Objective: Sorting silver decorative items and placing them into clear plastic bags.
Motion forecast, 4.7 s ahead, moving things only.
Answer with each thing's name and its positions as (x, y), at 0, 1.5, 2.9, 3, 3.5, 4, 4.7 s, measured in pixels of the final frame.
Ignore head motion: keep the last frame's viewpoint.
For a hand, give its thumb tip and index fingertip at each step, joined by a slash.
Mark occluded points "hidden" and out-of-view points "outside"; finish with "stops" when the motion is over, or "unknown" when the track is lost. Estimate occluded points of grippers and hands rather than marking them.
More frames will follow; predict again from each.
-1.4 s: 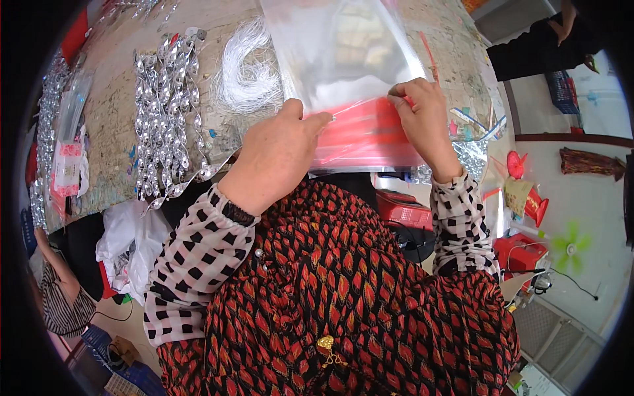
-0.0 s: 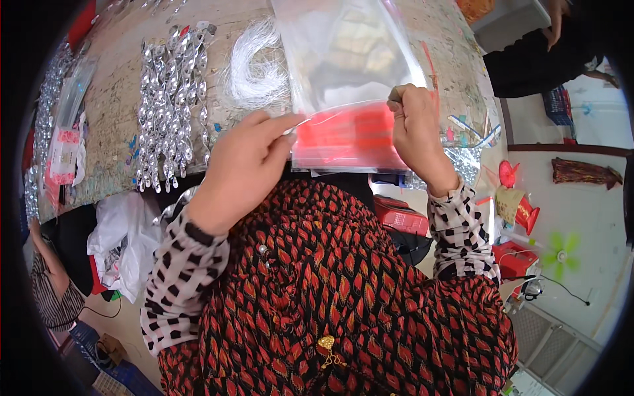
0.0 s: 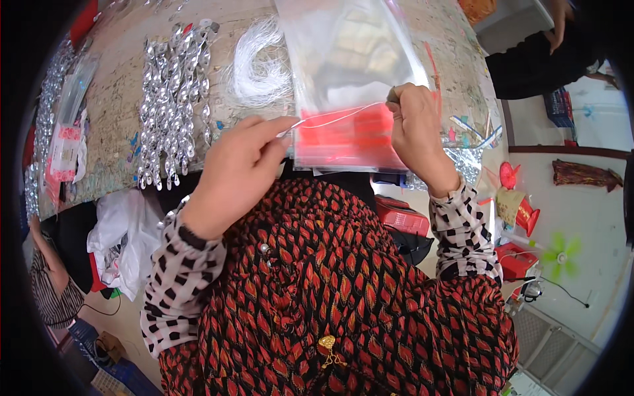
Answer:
twisted silver strip: (184, 203) (276, 232) hidden hidden hidden hidden hidden
thin white string: (342, 115) (336, 137) (302, 113) (296, 108) (286, 136) (297, 179) (311, 114)
left hand: (280, 144)/(286, 124) (323, 141)/(327, 142) (286, 132)/(292, 126) (279, 133)/(285, 128) (280, 145)/(284, 145) (295, 169)/(294, 170) (277, 162)/(278, 165)
right hand: (395, 106)/(391, 99) (361, 127)/(348, 111) (334, 121)/(320, 122) (323, 123)/(306, 114) (313, 171)/(295, 153) (311, 155)/(298, 136) (349, 71)/(365, 45)

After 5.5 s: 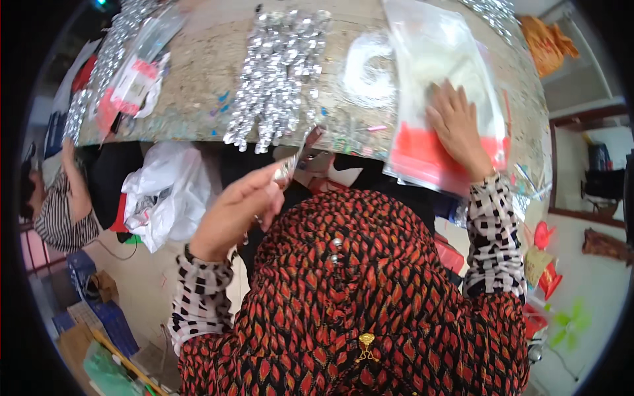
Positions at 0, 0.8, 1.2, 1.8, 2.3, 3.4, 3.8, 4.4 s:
twisted silver strip: (285, 172) (195, 58) (193, 59) (181, 84) stops
twisted silver strip: hidden hidden hidden hidden (245, 69) (336, 184) (295, 171) (321, 136)
left hand: (275, 184)/(289, 167) (195, 67)/(191, 62) (194, 66)/(189, 59) (272, 62)/(260, 74) (253, 51)/(243, 50) (338, 199)/(338, 185) (306, 172)/(308, 172) (346, 145)/(346, 137)

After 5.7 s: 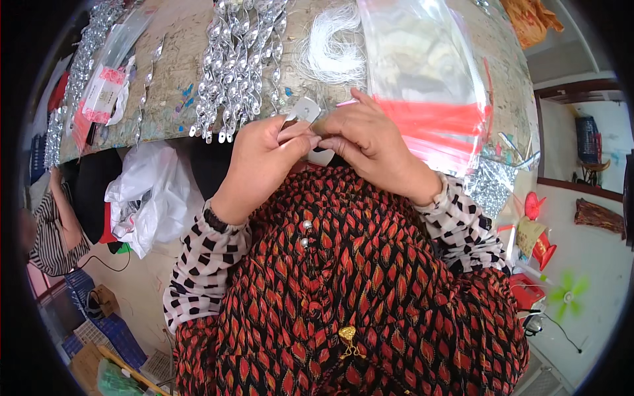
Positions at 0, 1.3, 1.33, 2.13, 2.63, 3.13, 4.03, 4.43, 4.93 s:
twisted silver strip: (293, 125) (301, 115) (301, 115) (304, 128) (301, 130) (271, 145) (266, 148) (262, 151) (259, 161)
thin white string: (317, 137) (317, 97) (317, 98) (331, 101) (334, 110) (308, 109) stops
left hand: (310, 137)/(305, 142) (298, 123)/(310, 113) (298, 123)/(310, 114) (313, 134)/(319, 107) (310, 140)/(318, 108) (286, 149)/(293, 122) (280, 149)/(282, 122) (277, 148)/(280, 123) (263, 166)/(267, 143)
right hand: (330, 138)/(328, 127) (332, 111)/(329, 112) (333, 110)/(330, 111) (332, 109)/(343, 88) (341, 108)/(334, 86) (323, 97)/(324, 92) (339, 95)/(334, 92) (340, 96)/(328, 87) (331, 95)/(333, 94)

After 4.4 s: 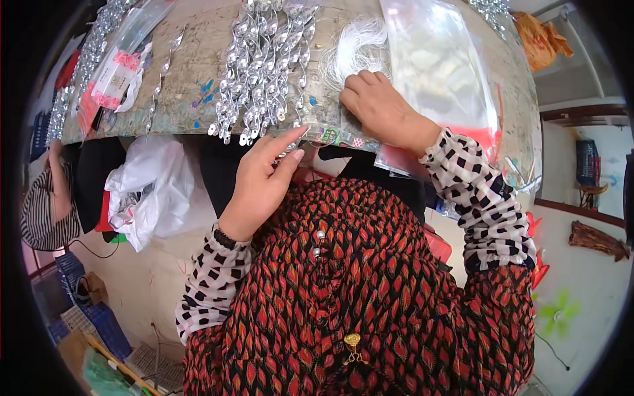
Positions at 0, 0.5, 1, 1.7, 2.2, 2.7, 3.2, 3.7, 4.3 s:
twisted silver strip: (282, 155) (278, 166) (282, 206) hidden hidden hidden hidden hidden hidden
thin white string: (327, 125) (330, 122) (325, 166) (351, 140) (357, 147) (340, 123) (340, 169) (346, 172) (364, 134)
left hand: (298, 154)/(303, 130) (282, 170)/(287, 148) (292, 211)/(301, 199) (338, 151)/(341, 153) (343, 148)/(346, 150) (327, 142)/(335, 138) (335, 159)/(337, 162) (340, 170)/(340, 170) (315, 182)/(314, 186)
right hand: (361, 110)/(350, 100) (355, 108)/(358, 107) (351, 152)/(354, 149) (375, 136)/(360, 116) (371, 152)/(366, 149) (358, 151)/(351, 139) (358, 157)/(359, 143) (343, 184)/(330, 155) (427, 78)/(437, 65)

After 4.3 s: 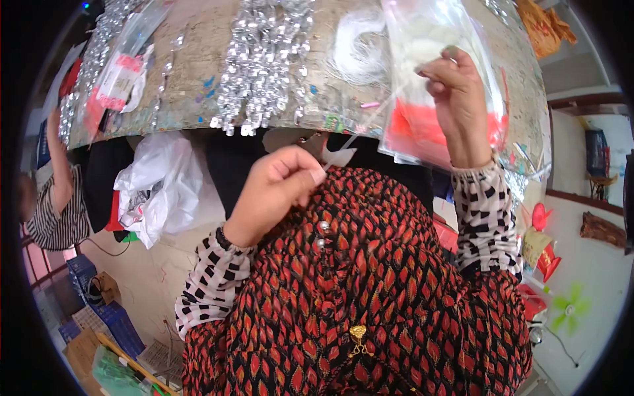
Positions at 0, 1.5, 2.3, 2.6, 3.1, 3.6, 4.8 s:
twisted silver strip: hidden (236, 60) (235, 45) (233, 43) (198, 87) (238, 139) (288, 103)
left hand: (320, 173)/(319, 176) (247, 19)/(235, 30) (246, 7)/(245, 14) outside/(243, 3) (193, 25)/(211, 16) (240, 114)/(257, 111) (323, 49)/(326, 48)
right hand: (431, 64)/(441, 51) (352, 172)/(349, 174) (327, 86)/(306, 55) (302, 60)/(278, 50) (305, 63)/(271, 44) (326, 74)/(302, 50) (377, 25)/(372, 21)

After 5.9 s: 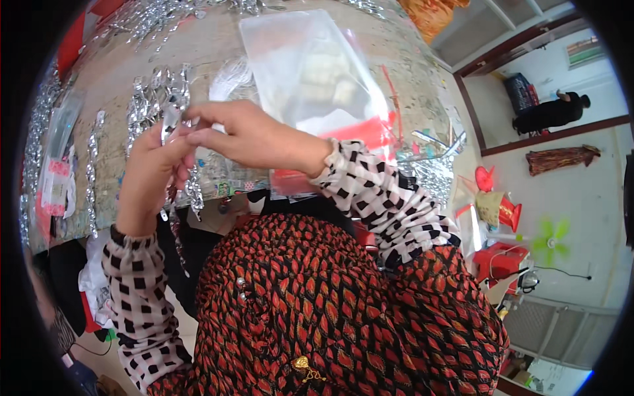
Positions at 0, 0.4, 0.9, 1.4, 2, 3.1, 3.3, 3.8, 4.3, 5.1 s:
twisted silver strip: (170, 188) (167, 211) (168, 224) (169, 214) (203, 187) (194, 179) (195, 180) (198, 182) (201, 195) (197, 184)
thin white string: (185, 132) (204, 157) (205, 178) (204, 180) (207, 162) (204, 162) (205, 162) (208, 161) (214, 163) (259, 126)
left hand: (192, 137)/(193, 139) (190, 170)/(189, 171) (191, 178)/(189, 183) (195, 180)/(194, 186) (207, 189)/(215, 192) (192, 185)/(202, 175) (191, 187)/(201, 175) (195, 191)/(204, 175) (210, 200)/(206, 168) (213, 181)/(211, 148)
right hand: (200, 134)/(192, 121) (218, 159)/(216, 155) (217, 177)/(215, 168) (214, 181)/(213, 178) (214, 165)/(214, 164) (220, 175)/(219, 170) (223, 172)/(222, 168) (222, 170)/(222, 168) (221, 169)/(224, 169) (309, 102)/(305, 95)

